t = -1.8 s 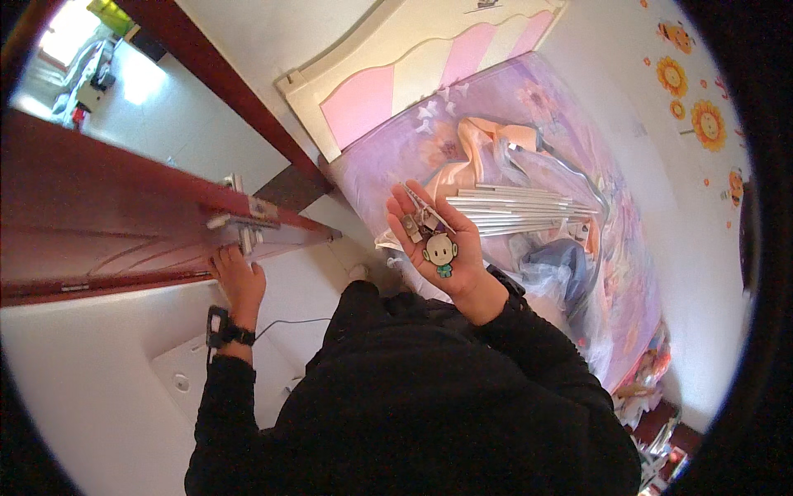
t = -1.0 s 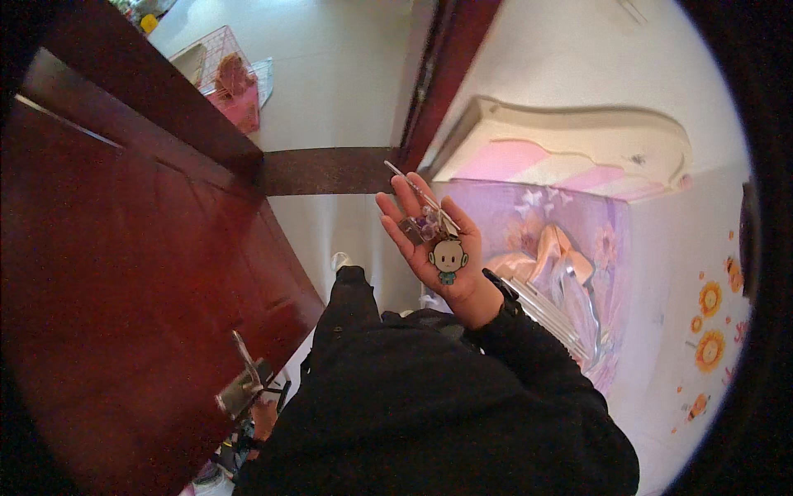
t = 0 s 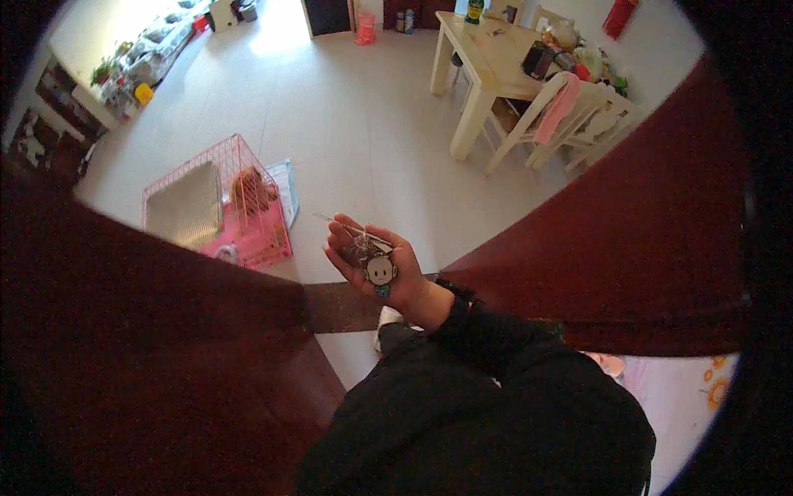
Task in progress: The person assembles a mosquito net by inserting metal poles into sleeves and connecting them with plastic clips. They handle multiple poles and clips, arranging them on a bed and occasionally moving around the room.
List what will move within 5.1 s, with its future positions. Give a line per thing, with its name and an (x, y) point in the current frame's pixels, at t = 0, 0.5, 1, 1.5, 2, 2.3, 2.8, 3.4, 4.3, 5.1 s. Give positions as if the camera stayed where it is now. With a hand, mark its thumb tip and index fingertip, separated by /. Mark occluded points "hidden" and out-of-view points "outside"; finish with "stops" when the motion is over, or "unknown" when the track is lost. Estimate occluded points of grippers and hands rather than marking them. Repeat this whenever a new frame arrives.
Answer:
bunch of keychains and trinkets: (373, 258) (382, 96) (477, 51) (505, 64) (508, 54) (510, 54) (509, 55) (509, 55) (509, 55) hidden
left hand: (329, 406)/(325, 402) (291, 302)/(290, 301) (309, 100)/(312, 102) (373, 76)/(374, 81) (389, 65)/(388, 71) (390, 64)/(388, 70) (389, 66)/(389, 71) (393, 60)/(393, 67) (404, 123)/(406, 130) (395, 217)/(394, 215)
right hand: (369, 223)/(345, 213) (393, 95)/(382, 88) (485, 62)/(484, 60) (508, 70)/(509, 73) (505, 70)/(516, 63) (503, 69)/(522, 65) (503, 73)/(521, 71) (498, 86)/(514, 87) (426, 190)/(433, 198) (477, 461)/(481, 457)

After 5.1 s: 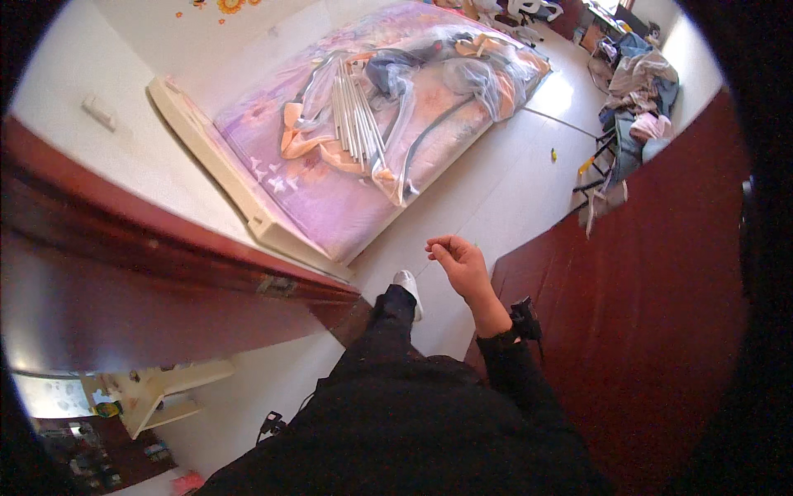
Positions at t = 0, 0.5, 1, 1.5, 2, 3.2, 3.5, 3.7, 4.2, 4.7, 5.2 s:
white mosquito net with peach and grey trim: (403, 99) (403, 99) (403, 99) (403, 99) (403, 99) (454, 49) (461, 42) (460, 49) (472, 31) (484, 40) (489, 52)
left hand: (311, 412)/(310, 413) (363, 311)/(362, 314) (379, 243)/(376, 249) (368, 161)/(368, 166) (447, 110)/(446, 116) (435, 38)/(427, 45) (457, 19)/(456, 28) (450, 30)/(452, 34) outside outside (496, 19)/(493, 23)
right hand: (436, 249)/(431, 245) (478, 129)/(474, 129) (473, 89)/(471, 92) (466, 82)/(465, 82) (484, 70)/(497, 55) (453, 15)/(447, 13) (462, 36)/(457, 35) (471, 32)/(469, 32) (526, 48)/(518, 35) (554, 78)/(555, 80) (557, 81)/(557, 86)

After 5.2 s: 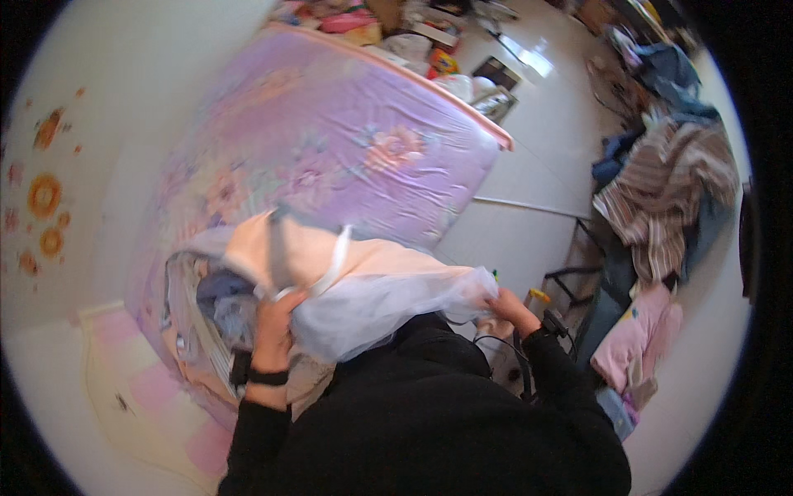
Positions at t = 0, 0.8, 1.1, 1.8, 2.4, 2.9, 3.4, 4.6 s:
white mosquito net with peach and grey trim: (328, 291) (287, 272) (311, 247) (340, 264) stops
long white metal pole: (530, 207) (530, 207) (530, 207) (530, 207) (509, 218) (517, 215) (515, 238) (514, 242)
left hand: (301, 295)/(304, 285) (249, 278)/(240, 269) (375, 245)/(336, 217) (453, 167)/(418, 133) (460, 165)/(435, 167) (454, 168)/(432, 158) (453, 163)/(418, 130) (428, 343)/(416, 345)
right hand: (482, 300)/(483, 296) (350, 344)/(332, 315) (441, 264)/(437, 256) (486, 212)/(489, 212) (480, 208)/(482, 216) (474, 224)/(476, 219) (489, 242)/(493, 237) (452, 302)/(453, 299)

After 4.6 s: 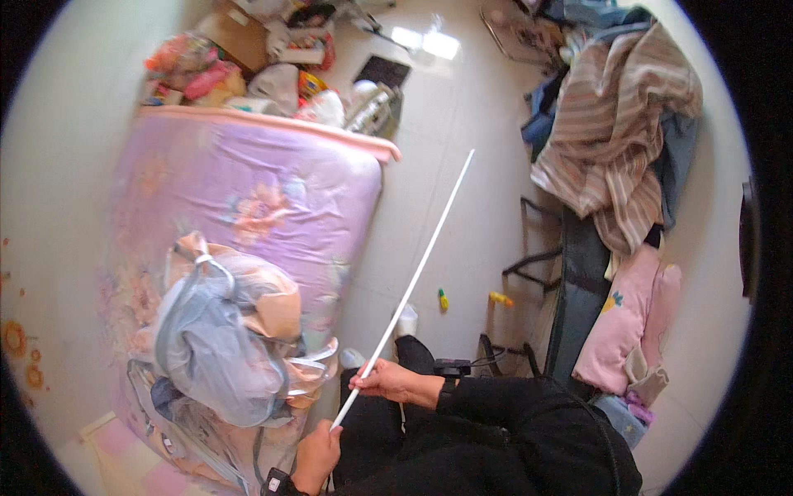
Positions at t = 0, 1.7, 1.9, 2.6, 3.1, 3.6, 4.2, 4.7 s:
long white metal pole: (409, 291) (147, 472) (134, 476) (136, 443) (133, 427) (121, 441) (98, 428) (95, 431)
left hand: (339, 430)/(330, 432) outside outside outside outside outside (144, 495)/(145, 495) outside

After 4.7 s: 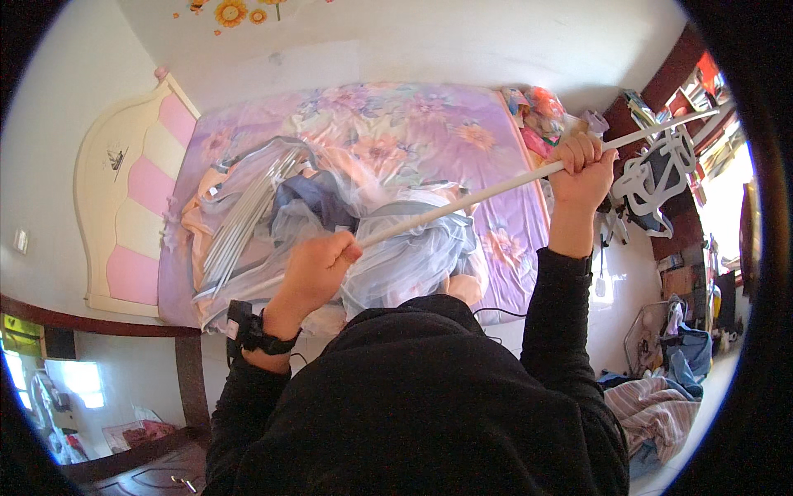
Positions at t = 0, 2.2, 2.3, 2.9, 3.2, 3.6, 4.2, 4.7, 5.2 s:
long white metal pole: (471, 200) (517, 186) (513, 186) (470, 232) (468, 231) (534, 154) (332, 263) (274, 184) (261, 250)
white metal pole section with connector: hidden (390, 256) (389, 259) (377, 290) (371, 297) (348, 173) (267, 219) (268, 134) (267, 222)
left hand: (359, 260)/(345, 259) (398, 269)/(378, 268) (395, 266)/(377, 263) (396, 286)/(388, 279) (385, 293)/(382, 282) (345, 223)/(341, 220) (267, 231)/(270, 220) (213, 281)/(217, 286) (223, 254)/(221, 253)
right hand: (618, 147)/(597, 158) (616, 128)/(604, 131) (615, 133)/(602, 125) (600, 133)/(586, 133) (601, 132)/(588, 132) (520, 141)/(506, 139) (336, 278)/(334, 268) (267, 160)/(271, 163) (256, 241)/(261, 240)

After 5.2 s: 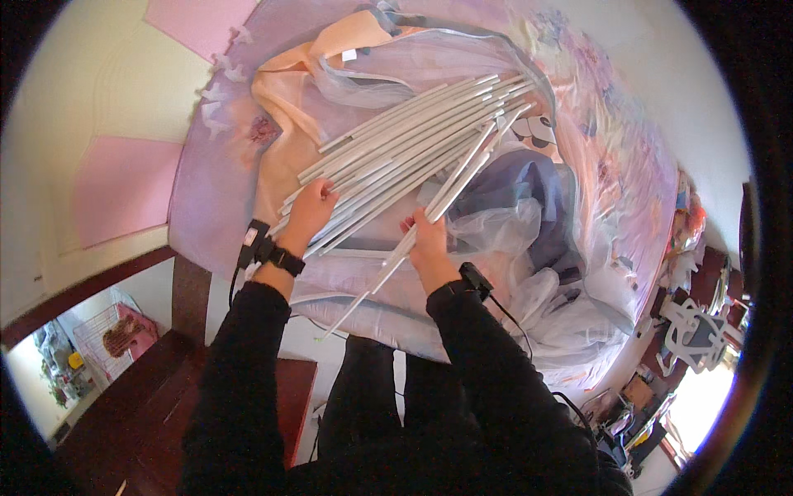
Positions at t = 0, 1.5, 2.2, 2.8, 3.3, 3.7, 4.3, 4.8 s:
bundle of white metal poles: (396, 155) (422, 151) (424, 152) (423, 163) (420, 201) (411, 245) (458, 300) (464, 235)
left hand: (337, 196)/(330, 186) (381, 195)/(377, 158) (399, 190)/(388, 142) (397, 192)/(390, 162) (395, 256)/(378, 217) (378, 298)/(357, 252) (402, 364)/(390, 309) (424, 262)/(427, 224)
right hand: (416, 206)/(425, 206) (408, 176)/(399, 177) (416, 176)/(402, 178) (416, 180)/(399, 179) (405, 233)/(382, 229) (376, 276)/(349, 271) (394, 350)/(376, 328) (427, 251)/(423, 241)

